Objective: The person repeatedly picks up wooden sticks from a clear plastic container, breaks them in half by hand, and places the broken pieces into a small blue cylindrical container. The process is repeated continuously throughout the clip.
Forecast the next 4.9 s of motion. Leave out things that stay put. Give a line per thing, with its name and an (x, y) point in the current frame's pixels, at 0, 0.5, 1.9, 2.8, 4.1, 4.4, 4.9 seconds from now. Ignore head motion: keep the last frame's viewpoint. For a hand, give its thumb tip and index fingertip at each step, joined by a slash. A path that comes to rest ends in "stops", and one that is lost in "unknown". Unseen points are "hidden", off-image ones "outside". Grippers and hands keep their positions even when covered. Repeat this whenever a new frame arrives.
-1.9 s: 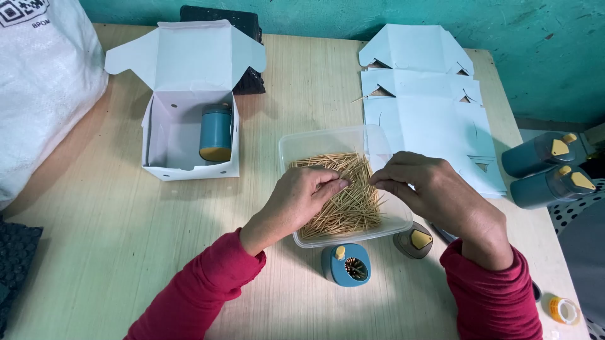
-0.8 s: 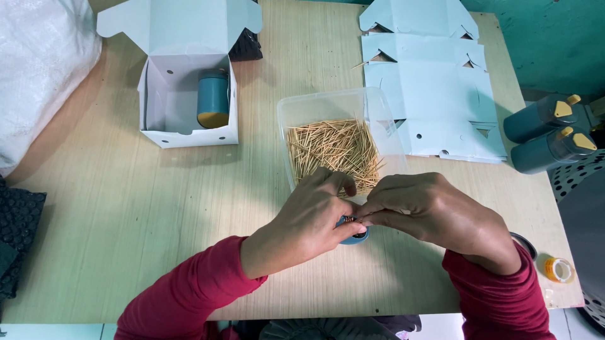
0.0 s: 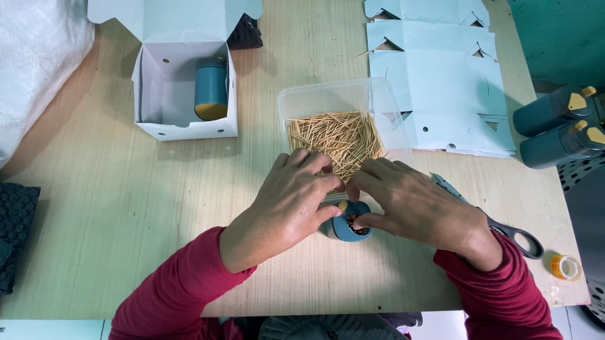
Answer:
small bunch of wooden toothpicks: hidden hidden hidden (333, 119) (325, 94) (327, 94) (339, 109)
left hand: (340, 212)/(335, 191) (342, 206)/(337, 186) (332, 114)/(337, 111) (330, 128)/(329, 130) (325, 107)/(325, 108) (325, 109)/(327, 111) (334, 122)/(338, 125)
right hand: (354, 223)/(353, 200) (359, 218)/(360, 186) (358, 130)/(354, 127) (363, 130)/(358, 131) (342, 145)/(341, 145) (341, 148)/(340, 147) (348, 107)/(346, 100)

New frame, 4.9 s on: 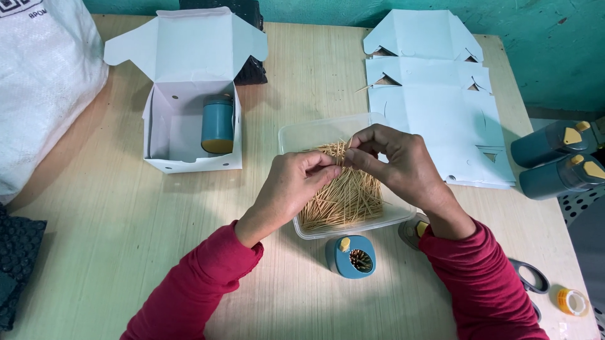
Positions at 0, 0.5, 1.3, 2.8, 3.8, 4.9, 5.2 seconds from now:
small bunch of wooden toothpicks: (340, 158) (330, 147) (337, 161) (357, 257) hidden hidden hidden
left hand: (336, 170)/(339, 172) (326, 164)/(330, 167) (334, 173)/(338, 176) (349, 255)/(345, 241) (348, 244)/(349, 231) (352, 244)/(353, 233) (341, 214)/(346, 208)
right hand: (349, 157)/(347, 150) (358, 154)/(364, 151) (344, 171)/(345, 166) (359, 263)/(365, 263) (360, 260)/(358, 252) (368, 250)/(373, 246) (390, 203)/(386, 199)

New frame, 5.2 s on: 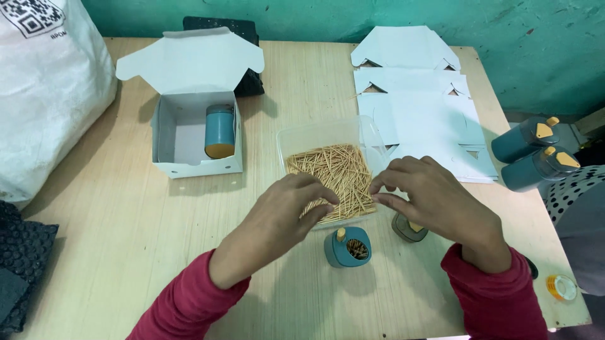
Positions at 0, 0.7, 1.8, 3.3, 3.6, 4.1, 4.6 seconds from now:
small bunch of wooden toothpicks: hidden hidden (309, 133) (325, 132) (324, 131) (298, 114) (305, 120)
left hand: (330, 208)/(335, 203) (317, 142)/(319, 132) (304, 122)/(304, 121) (321, 136)/(328, 133) (323, 140)/(328, 139) (304, 124)/(308, 125) (308, 131)/(313, 135)
right hand: (374, 198)/(371, 195) (335, 161)/(332, 161) (333, 147)/(330, 149) (336, 158)/(339, 164) (342, 136)/(338, 140) (321, 132)/(319, 132) (319, 148)/(323, 152)

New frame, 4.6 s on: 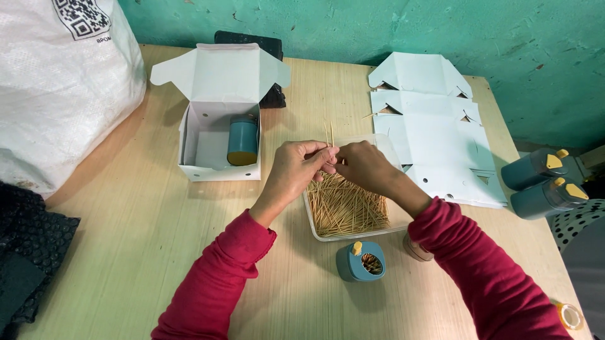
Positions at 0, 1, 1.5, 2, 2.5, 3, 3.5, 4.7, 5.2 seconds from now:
small bunch of wooden toothpicks: (330, 139) (326, 136) (334, 143) (359, 164) (367, 170) (374, 244) (370, 252) hidden hidden
left hand: (333, 149)/(337, 153) (329, 149)/(332, 155) (335, 156)/(338, 158) (360, 172)/(365, 169) (364, 182)/(368, 173) (381, 254)/(369, 254) (359, 241)/(362, 244) (356, 225)/(357, 219) (337, 183)/(338, 186)
right hand: (337, 166)/(341, 169) (342, 169)/(333, 164) (372, 167)/(371, 168) (365, 181)/(364, 182) (371, 182)/(370, 163) (387, 245)/(379, 236) (378, 260)/(367, 242) (385, 219)/(388, 212) (368, 177)/(366, 180)

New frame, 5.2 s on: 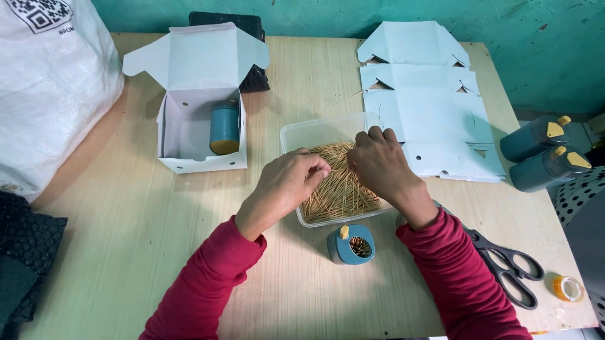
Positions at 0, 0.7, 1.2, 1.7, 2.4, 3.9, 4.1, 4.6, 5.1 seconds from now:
small bunch of wooden toothpicks: hidden (348, 182) (330, 166) (341, 169) (333, 165) (335, 164) (329, 163) (318, 154) (333, 156)
left hand: (322, 174)/(323, 177) (348, 191)/(348, 190) (327, 170)/(333, 165) (335, 176)/(338, 176) (330, 168)/(334, 165) (333, 170)/(338, 161) (324, 168)/(333, 158) (313, 159)/(322, 153) (326, 161)/(331, 151)
right hand: (357, 165)/(356, 168) (348, 174)/(349, 175) (346, 173)/(349, 175) (344, 151)/(340, 149) (351, 162)/(349, 157) (337, 158)/(338, 157) (343, 142)/(334, 140) (340, 179)/(339, 180) (335, 168)/(334, 170)

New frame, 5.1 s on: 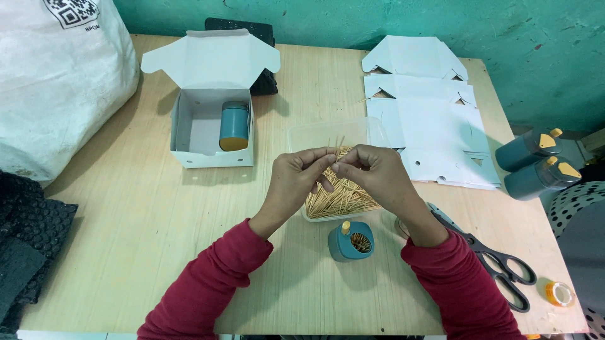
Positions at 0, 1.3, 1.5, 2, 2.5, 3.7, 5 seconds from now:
small bunch of wooden toothpicks: (337, 155) (321, 148) (323, 150) (339, 171) (341, 169) (369, 222) hidden
left hand: (331, 159)/(336, 150) (323, 157)/(322, 152) (323, 157)/(325, 152) (336, 175)/(339, 168) (340, 170)/(342, 163) (371, 226)/(368, 223) (345, 201)/(342, 195)
right hand: (339, 166)/(338, 168) (336, 194)/(338, 198) (350, 186)/(352, 191) (358, 173)/(358, 177) (338, 184)/(341, 131) (375, 220)/(374, 212) (377, 195)/(380, 188)

